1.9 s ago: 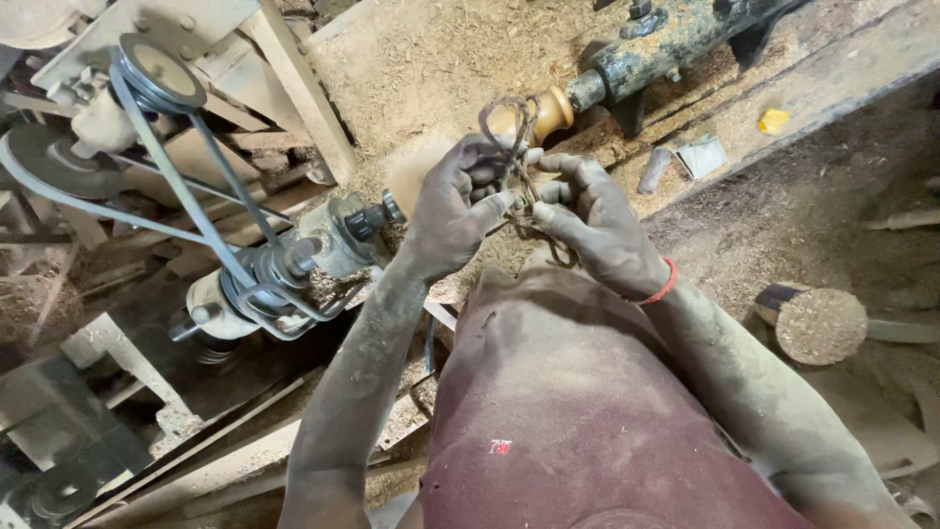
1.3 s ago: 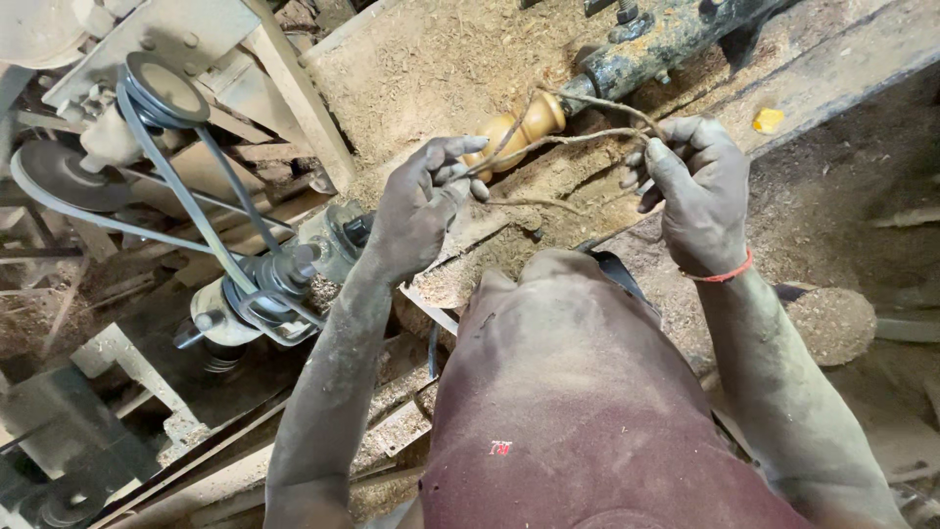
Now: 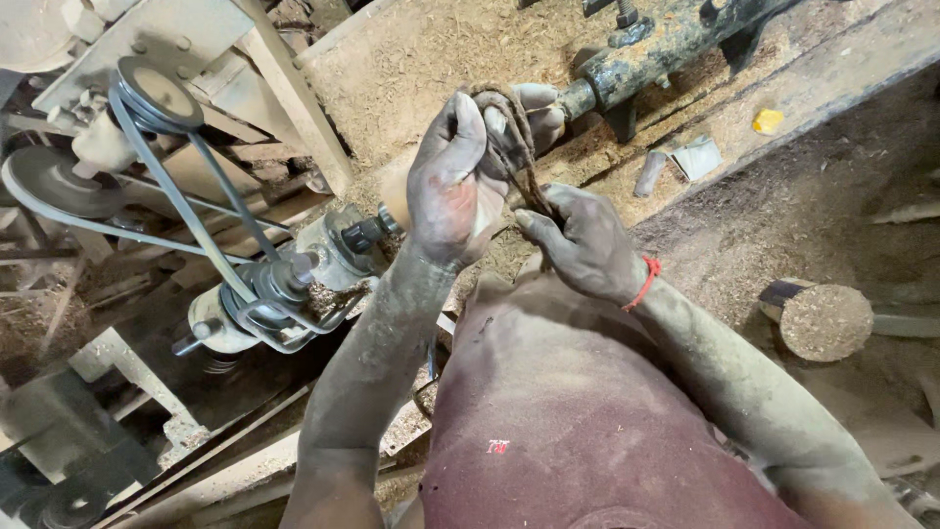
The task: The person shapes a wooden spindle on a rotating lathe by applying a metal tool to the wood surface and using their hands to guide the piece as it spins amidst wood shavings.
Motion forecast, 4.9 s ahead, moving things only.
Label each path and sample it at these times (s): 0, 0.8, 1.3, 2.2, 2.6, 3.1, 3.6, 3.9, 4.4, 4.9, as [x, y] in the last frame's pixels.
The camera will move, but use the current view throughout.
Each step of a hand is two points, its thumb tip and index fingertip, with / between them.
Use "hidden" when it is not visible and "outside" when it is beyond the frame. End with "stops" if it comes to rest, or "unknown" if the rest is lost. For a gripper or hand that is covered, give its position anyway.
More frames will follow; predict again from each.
brown twisted cord: [520, 154] [511, 170] [488, 171] [488, 171] [473, 171] [469, 182] [473, 180] [472, 181] [466, 163] [452, 152]
left hand: [459, 97]/[509, 114] [542, 74]/[488, 70] [505, 102]/[456, 112] [495, 101]/[467, 120] [482, 99]/[446, 98] [461, 119]/[445, 123] [458, 119]/[445, 120] [456, 125]/[449, 117] [448, 100]/[438, 96] [442, 91]/[433, 84]
right hand: [521, 215]/[528, 222] [513, 204]/[527, 225] [507, 197]/[517, 230] [494, 194]/[503, 227] [493, 192]/[503, 235] [484, 198]/[498, 235] [484, 205]/[507, 237] [485, 207]/[510, 240] [483, 187]/[503, 229] [478, 192]/[463, 158]

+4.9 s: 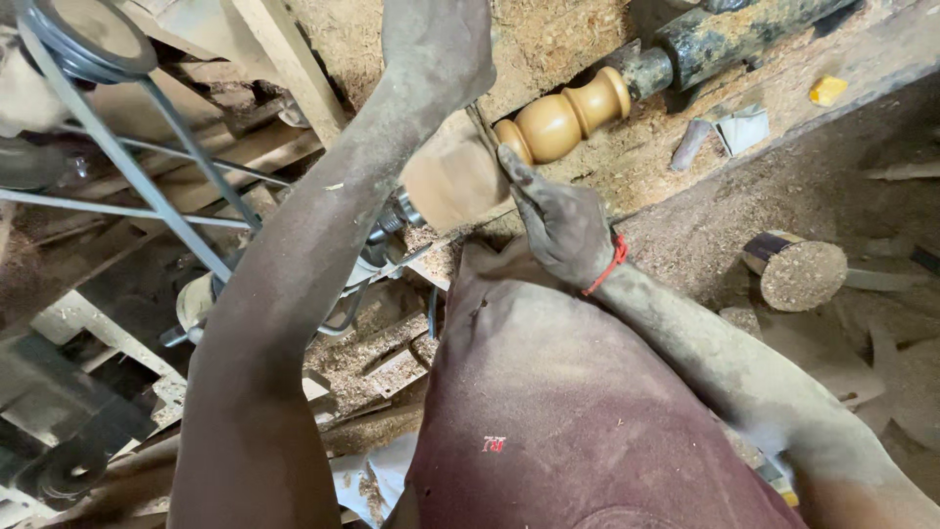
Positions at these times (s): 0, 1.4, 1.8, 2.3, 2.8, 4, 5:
brown twisted cord: [485, 132] [473, 134] [506, 136] [481, 155] [480, 159] [494, 167] [491, 160]
left hand: [471, 47]/[459, 37] [444, 64]/[438, 63] [493, 18]/[467, 3] [467, 59]/[458, 61] [462, 73]/[456, 71] [471, 74]/[472, 67] [493, 78]/[490, 68]
right hand: [519, 188]/[506, 149] [525, 198]/[492, 151] [548, 192]/[523, 149] [515, 209]/[495, 171] [506, 208]/[489, 178] [521, 189]/[518, 206] [512, 185]/[510, 198]

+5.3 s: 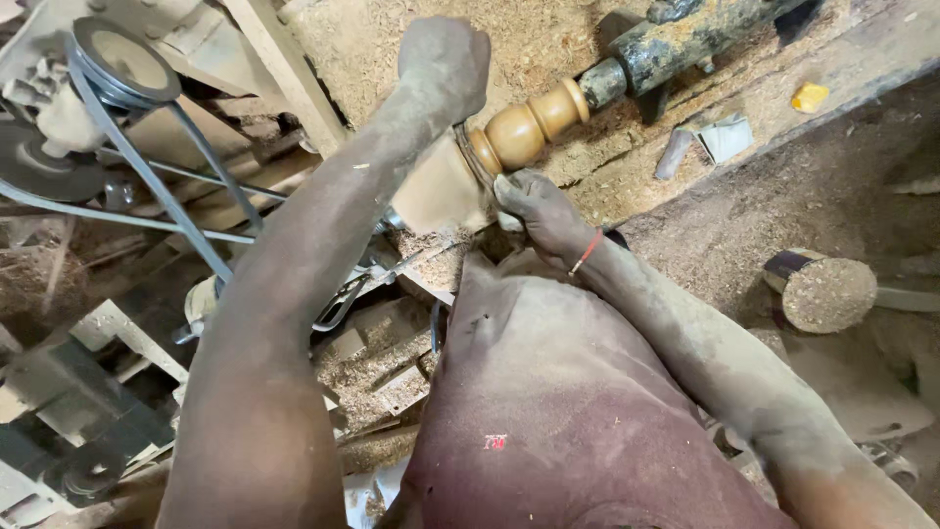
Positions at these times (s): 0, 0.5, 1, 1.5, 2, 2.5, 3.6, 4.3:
brown twisted cord: [473, 159] [496, 159] [488, 159] [491, 150] [522, 134] [524, 126] [602, 162] [584, 280]
left hand: [463, 79]/[457, 76] [482, 85]/[479, 79] [501, 95]/[472, 87] [473, 62]/[468, 63] [501, 49]/[488, 55] [524, 72]/[516, 60] [581, 22]/[507, 86] [512, 259]/[494, 272]
right hand: [497, 179]/[495, 209] [509, 182]/[494, 172] [499, 179]/[492, 177] [511, 176]/[499, 180] [537, 157]/[534, 137] [535, 144]/[535, 157] [656, 194]/[669, 218] [646, 277]/[666, 258]

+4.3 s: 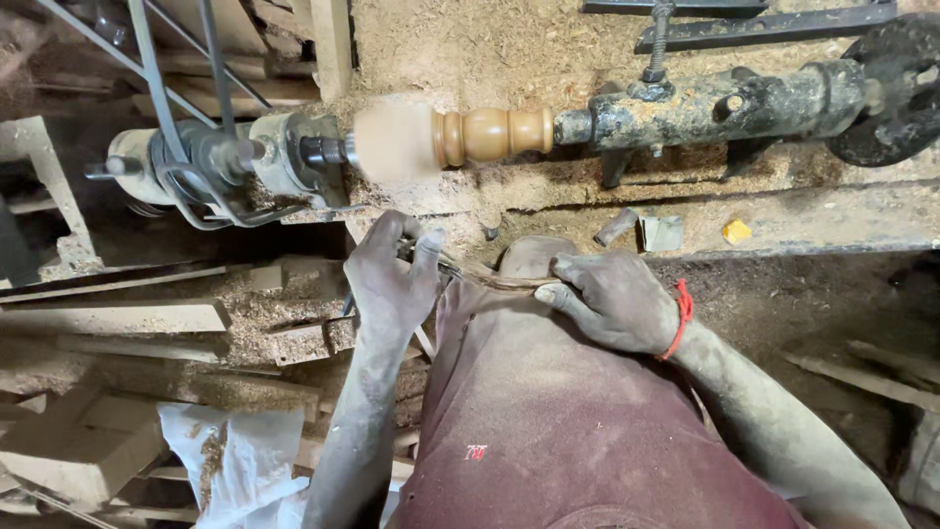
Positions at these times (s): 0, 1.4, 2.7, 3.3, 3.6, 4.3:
brown twisted cord: [492, 278] [564, 118] [571, 106] [568, 117] [561, 131] [516, 153]
left hand: [437, 230]/[417, 239] [531, 122]/[550, 108] [536, 98]/[549, 96] [537, 107]/[543, 99] [537, 93]/[543, 91] [487, 104]/[501, 106]
right hand: [544, 295]/[568, 289] [592, 136]/[578, 123] [588, 118]/[594, 119] [575, 132]/[580, 116] [567, 145]/[569, 121] [532, 158]/[527, 174]

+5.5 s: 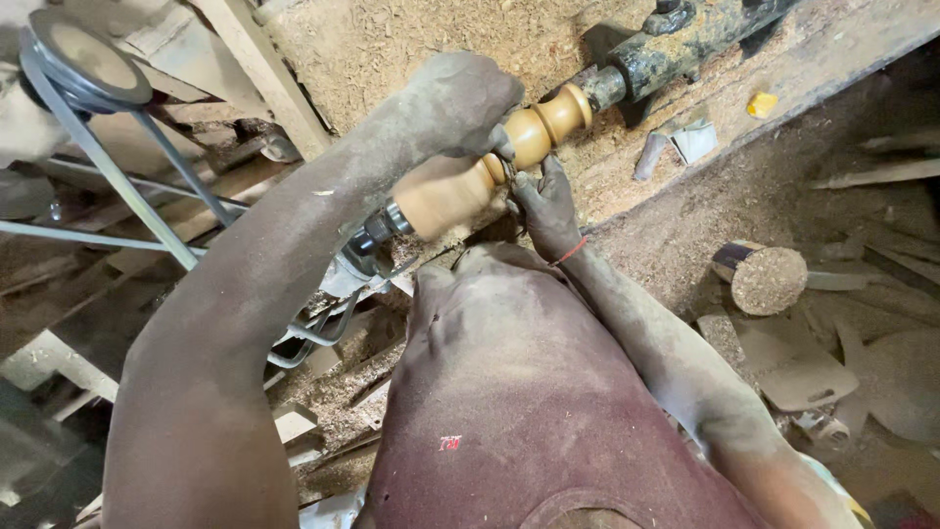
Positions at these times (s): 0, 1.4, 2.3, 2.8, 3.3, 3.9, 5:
brown twisted cord: [507, 169] [487, 172] [493, 165] [479, 158] [607, 173] [606, 128] [491, 146]
left hand: [491, 136]/[486, 117] [480, 155]/[460, 115] [472, 135]/[466, 116] [469, 131]/[455, 97] [606, 142]/[559, 93] [626, 112]/[606, 32] [480, 99]/[479, 68]
right hand: [512, 177]/[513, 152] [497, 181]/[492, 171] [503, 179]/[502, 175] [487, 168]/[489, 178] [630, 175]/[615, 208] [628, 148]/[613, 168] [514, 192]/[498, 153]

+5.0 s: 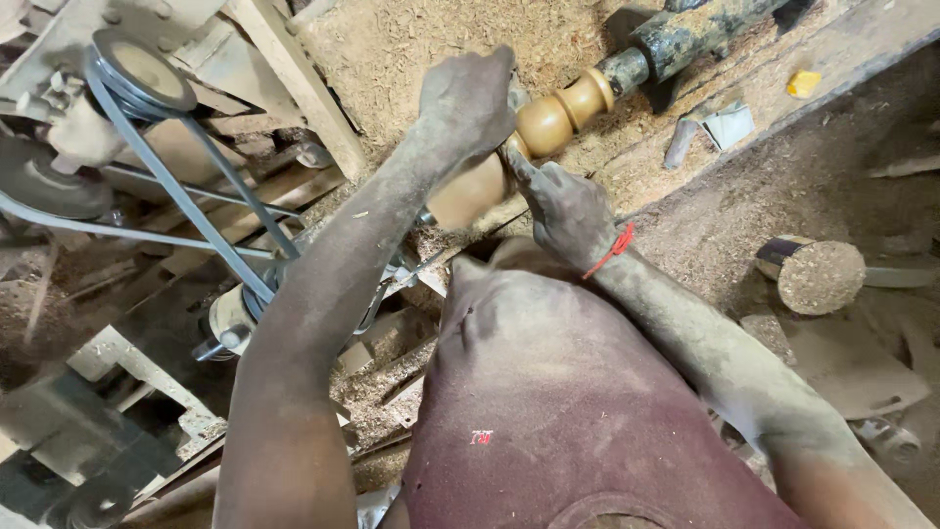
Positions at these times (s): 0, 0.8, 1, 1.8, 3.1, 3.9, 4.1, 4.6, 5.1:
brown twisted cord: [508, 148] [501, 157] [502, 157] [505, 147] [506, 160] [538, 162] [539, 160] [534, 158] [520, 140]
left hand: [498, 104]/[496, 74] [502, 112]/[496, 84] [506, 107]/[498, 85] [485, 88]/[484, 58] [496, 105]/[495, 79] [525, 82]/[523, 43] [529, 79]/[531, 46] [535, 77]/[544, 27] [517, 27]/[517, 14]
right hand: [531, 192]/[513, 154] [539, 198]/[505, 157] [541, 196]/[507, 157] [523, 168]/[515, 157] [520, 179]/[507, 165] [548, 165]/[543, 172] [550, 165]/[550, 153] [544, 164]/[541, 153] [536, 146]/[530, 166]

